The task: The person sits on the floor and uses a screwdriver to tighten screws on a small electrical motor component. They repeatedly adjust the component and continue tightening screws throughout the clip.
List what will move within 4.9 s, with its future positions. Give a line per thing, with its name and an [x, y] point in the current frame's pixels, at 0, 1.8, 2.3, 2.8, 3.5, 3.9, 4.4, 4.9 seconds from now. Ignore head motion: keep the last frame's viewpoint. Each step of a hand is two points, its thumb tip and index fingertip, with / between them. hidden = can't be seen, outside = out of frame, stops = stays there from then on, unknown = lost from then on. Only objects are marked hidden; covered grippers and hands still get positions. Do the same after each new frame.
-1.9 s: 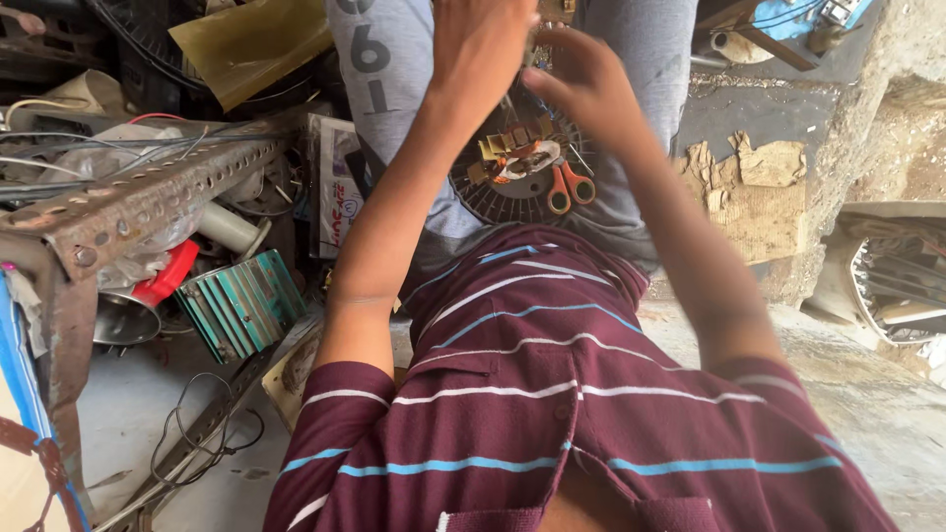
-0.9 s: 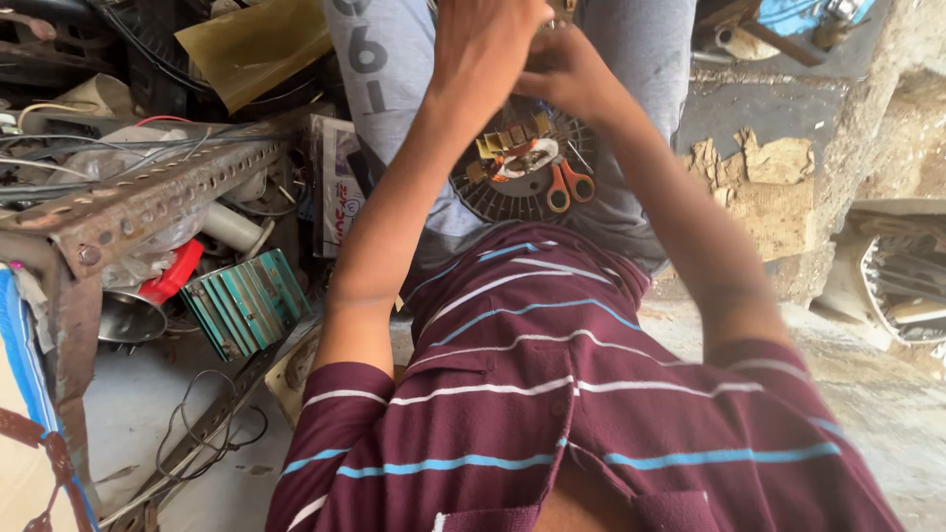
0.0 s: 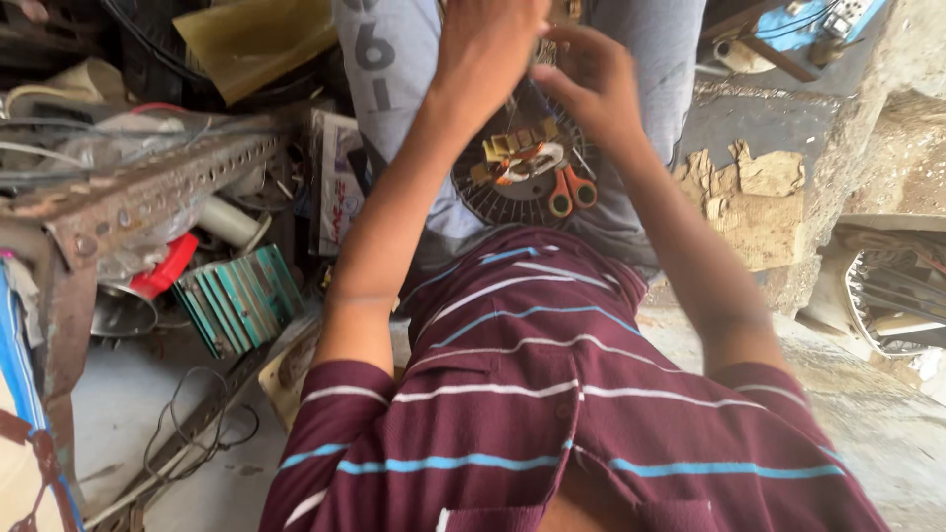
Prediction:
right hand: [540, 78]/[551, 66] [518, 78]/[519, 68] [544, 184]/[532, 170] [524, 87]/[518, 71] [536, 169]/[544, 151] [545, 106]/[536, 93] [536, 201]/[535, 177] [549, 105]/[547, 99]

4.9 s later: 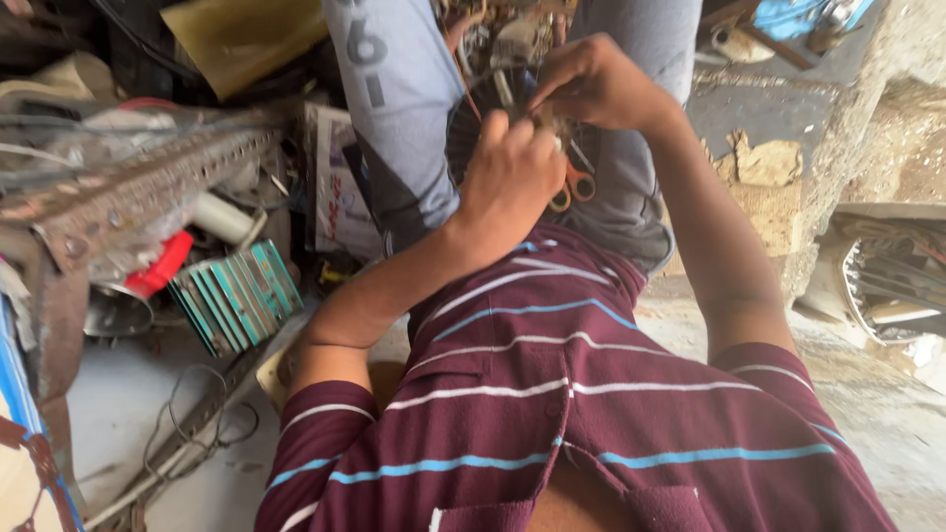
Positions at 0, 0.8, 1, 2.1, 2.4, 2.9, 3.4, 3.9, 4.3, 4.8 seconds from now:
left hand: [547, 159]/[543, 156] [546, 33]/[540, 25] [543, 183]/[541, 182] [519, 203]/[515, 206] [504, 88]/[491, 83] [517, 49]/[507, 41] [514, 41]/[505, 36] [515, 18]/[501, 14] [549, 159]/[529, 159] [499, 115]/[479, 118]
right hand: [546, 96]/[544, 90] [523, 71]/[520, 41] [552, 103]/[552, 91] [565, 124]/[572, 116] [529, 192]/[521, 164] [536, 161]/[540, 147] [536, 150]/[541, 134] [521, 77]/[530, 91] [535, 97]/[534, 89] [526, 196]/[523, 163]

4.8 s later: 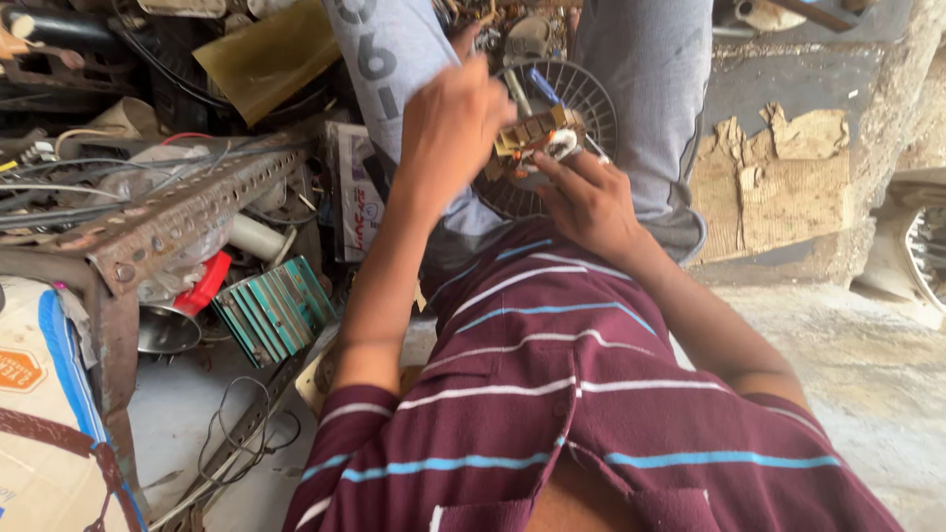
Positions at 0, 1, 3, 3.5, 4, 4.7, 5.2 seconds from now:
left hand: [510, 114]/[491, 119] [513, 104]/[502, 106] [553, 196]/[557, 184] [506, 116]/[490, 115] [554, 128]/[552, 132] unknown
right hand: [544, 192]/[538, 159] [546, 190]/[544, 164] [547, 96]/[539, 98] [548, 191]/[540, 163] [547, 89]/[538, 77] [537, 81]/[537, 59] [569, 163]/[552, 146]

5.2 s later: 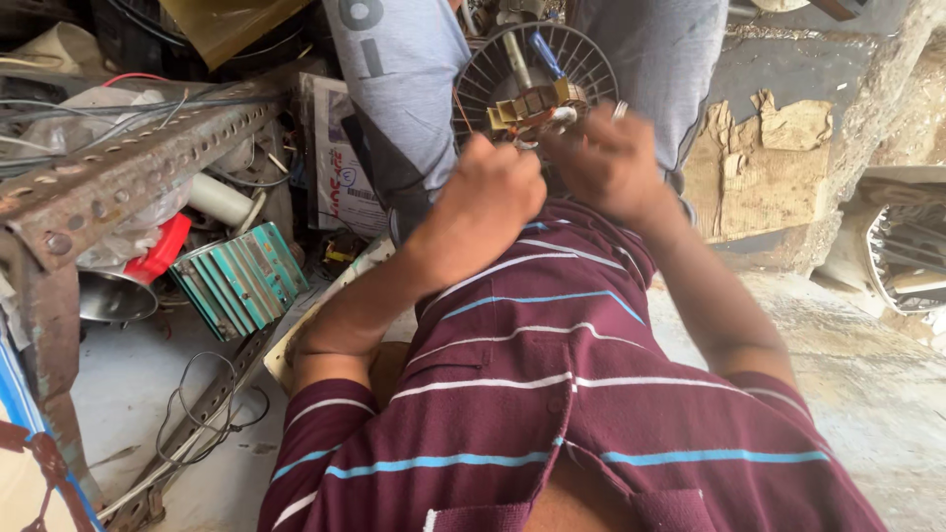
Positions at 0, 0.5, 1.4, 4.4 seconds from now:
left hand: [518, 186]/[513, 191] [551, 31]/[559, 15] [539, 4]/[549, 5] unknown
right hand: [564, 140]/[548, 121] [537, 41]/[540, 6] [533, 46]/[539, 34] [535, 44]/[528, 25]

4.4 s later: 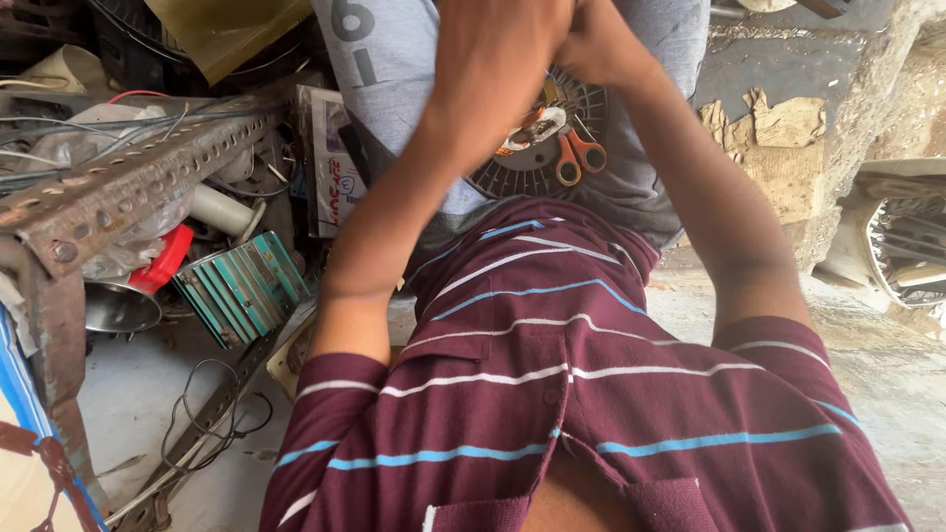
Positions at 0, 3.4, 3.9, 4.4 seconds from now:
thin copper winding wire: hidden hidden [493, 4] [512, 25]
right hand: [525, 50]/[518, 31] [571, 104]/[575, 91] [523, 56]/[525, 58] [527, 55]/[521, 47]

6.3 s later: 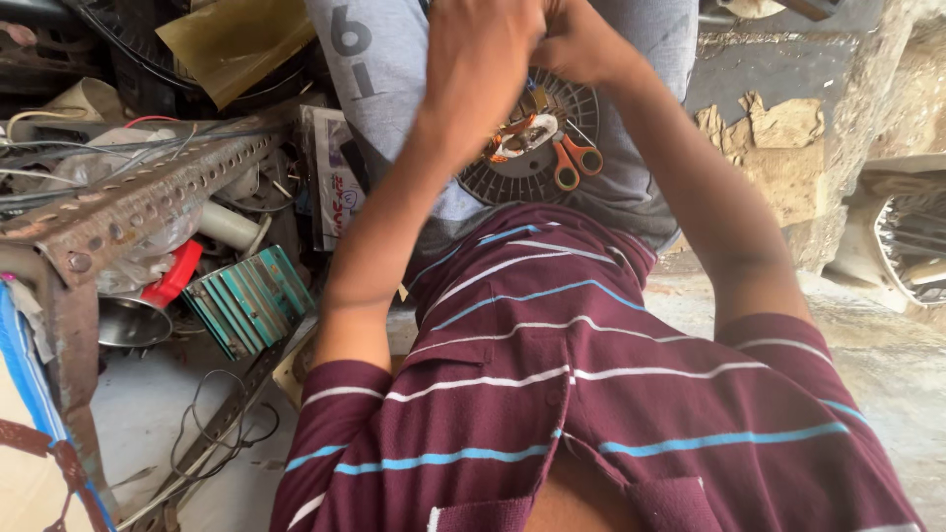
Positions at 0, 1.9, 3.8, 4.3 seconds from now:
right hand: [511, 57]/[505, 36] [520, 59]/[510, 40] [524, 63]/[517, 47] [532, 180]/[524, 156]

